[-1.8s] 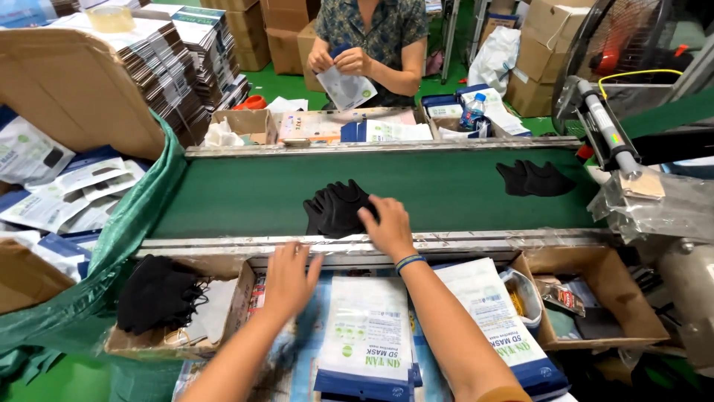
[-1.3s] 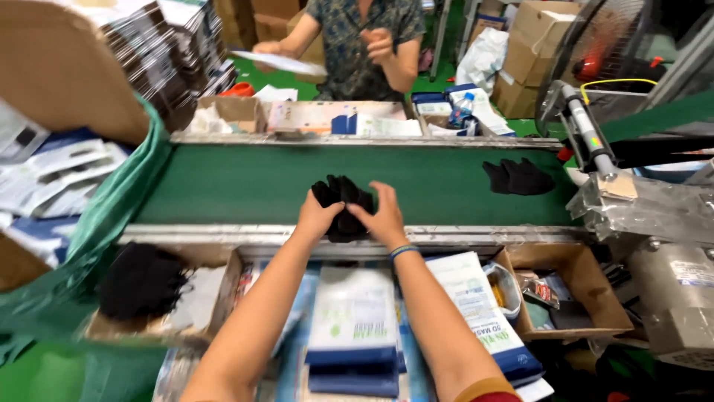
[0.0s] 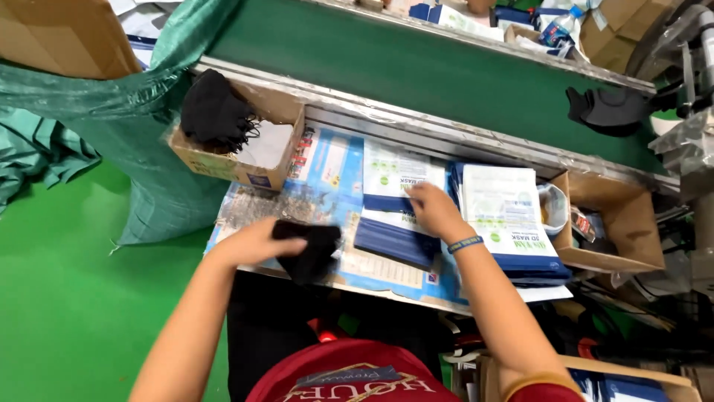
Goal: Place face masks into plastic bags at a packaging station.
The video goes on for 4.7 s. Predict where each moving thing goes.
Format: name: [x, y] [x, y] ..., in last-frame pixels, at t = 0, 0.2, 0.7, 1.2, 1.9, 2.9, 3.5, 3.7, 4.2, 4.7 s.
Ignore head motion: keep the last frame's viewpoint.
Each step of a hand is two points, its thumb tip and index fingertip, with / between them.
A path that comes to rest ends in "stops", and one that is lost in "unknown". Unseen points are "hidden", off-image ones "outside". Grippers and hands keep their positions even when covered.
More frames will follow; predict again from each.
bunch of black face masks: [309, 250] [354, 249] [388, 270] [371, 220] [346, 228] hidden hidden hidden hidden hidden
white and blue plastic mask bag: [396, 179] [391, 181] [389, 181] [406, 194] [405, 194] [403, 275] [412, 289] [423, 287] [417, 294] [408, 304]
left hand: [299, 248]/[296, 248] [346, 247]/[355, 223] [388, 264]/[384, 239] [367, 211]/[377, 196] [353, 210]/[351, 199] unknown
right hand: [408, 204]/[403, 191] [404, 213]/[400, 209] [399, 201]/[397, 196] [406, 188]/[395, 182] [364, 219]/[364, 193] [400, 287]/[392, 274] [435, 278]/[433, 276] [450, 276]/[447, 270] [417, 292]/[421, 286] [436, 303]/[424, 297]

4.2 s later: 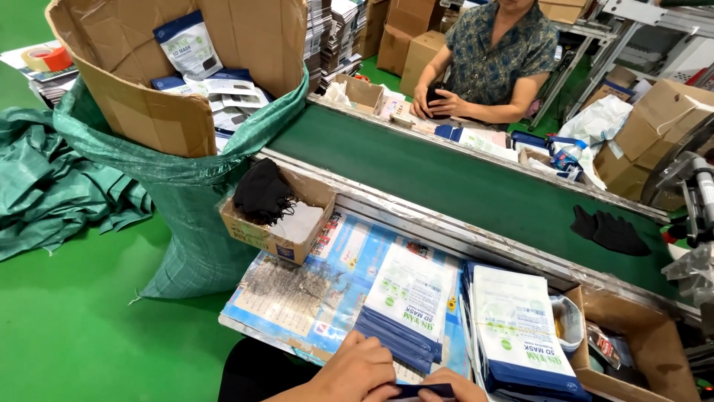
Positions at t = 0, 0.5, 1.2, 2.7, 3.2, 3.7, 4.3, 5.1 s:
white and blue plastic mask bag: [422, 393] outside [369, 204] hidden hidden hidden hidden hidden
bunch of black face masks: [610, 231] [610, 231] [610, 231] [610, 231] [610, 231] [479, 203] [434, 183] [332, 317]
left hand: [394, 395]/[384, 386] outside/[376, 399] [310, 225]/[315, 238] unknown
right hand: [422, 390]/[426, 385] outside/[429, 401] [563, 379]/[546, 371] [435, 387]/[429, 369] [462, 306]/[462, 288] [475, 216]/[488, 214] [438, 201]/[447, 195] [335, 353]/[336, 306]

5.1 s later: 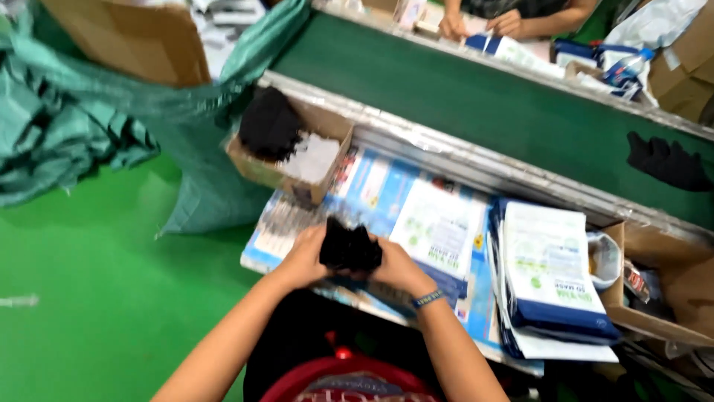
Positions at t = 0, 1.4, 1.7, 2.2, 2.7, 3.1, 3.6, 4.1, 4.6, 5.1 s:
bunch of black face masks: [350, 248] [417, 350] [416, 349] [411, 350] [410, 328] [385, 309] [364, 279] hidden hidden hidden
white and blue plastic mask bag: [433, 237] [433, 237] [436, 238] [435, 237] [439, 243] [445, 262] [413, 277] [388, 390] [398, 359] [410, 352]
left hand: [346, 268]/[339, 222] [405, 343]/[409, 326] [409, 342]/[413, 323] [409, 343]/[416, 324] [402, 317]/[413, 304] [391, 281]/[393, 268] [376, 282]/[389, 270] outside/[399, 399] [387, 338]/[384, 310] [389, 342]/[380, 336]
right hand: [354, 281]/[354, 237] [435, 278]/[437, 275] [427, 281]/[432, 280] [436, 256]/[438, 254] [437, 268]/[423, 259] [414, 287]/[412, 264] [381, 317]/[385, 276] outside/[387, 349] [403, 348]/[401, 339] [443, 338]/[444, 323]

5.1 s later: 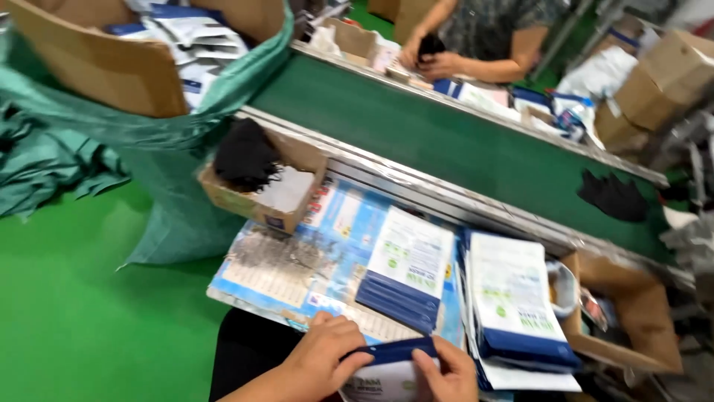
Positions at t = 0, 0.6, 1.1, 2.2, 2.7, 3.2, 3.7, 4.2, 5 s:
bunch of black face masks: [612, 197] [612, 197] [612, 197] [612, 197] [612, 197] [612, 197] [453, 137] [428, 131] [334, 274]
left hand: [367, 361]/[358, 355] [374, 360]/[366, 353] [373, 365]/[361, 355] [303, 282]/[298, 269] [297, 277]/[294, 264] unknown
right hand: [420, 355]/[421, 341] [399, 357]/[398, 351] [436, 356]/[431, 350] [382, 346]/[387, 353] [453, 264]/[453, 269] [498, 203]/[512, 193] [450, 163]/[463, 153] [414, 164]/[423, 147] [347, 302]/[348, 261]

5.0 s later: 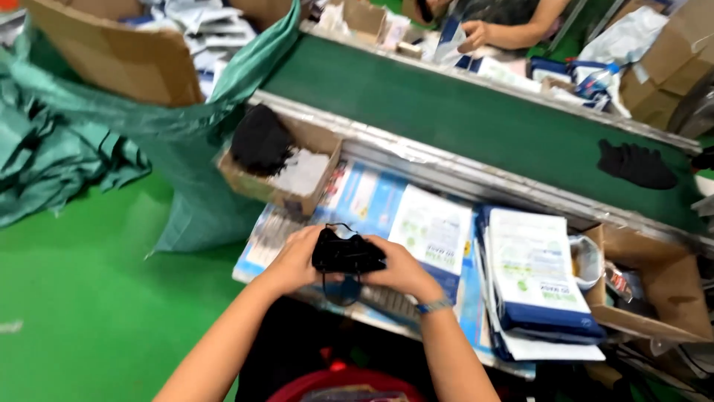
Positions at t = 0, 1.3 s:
bunch of black face masks: [347, 254] [407, 335]
left hand: [342, 274]/[334, 230] [403, 327]/[413, 288]
right hand: [361, 282]/[361, 242] [430, 278]/[432, 278]

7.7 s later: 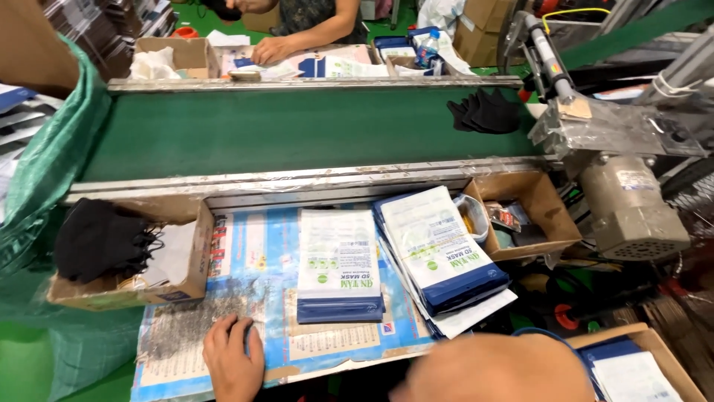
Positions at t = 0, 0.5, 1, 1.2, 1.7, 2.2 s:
bunch of black face masks: [485, 112] [485, 112] [428, 111] [337, 126] [300, 129] [272, 246]
left hand: [253, 333]/[247, 322] [252, 335]/[246, 327] [254, 333]/[247, 330] [252, 319]/[240, 306] [303, 139]/[265, 124] [284, 267]/[279, 251]
right hand: outside/[392, 401] [377, 341]/[346, 289] [419, 122]/[447, 113] [336, 145]/[350, 138] [316, 149]/[316, 138] [308, 250]/[304, 214]

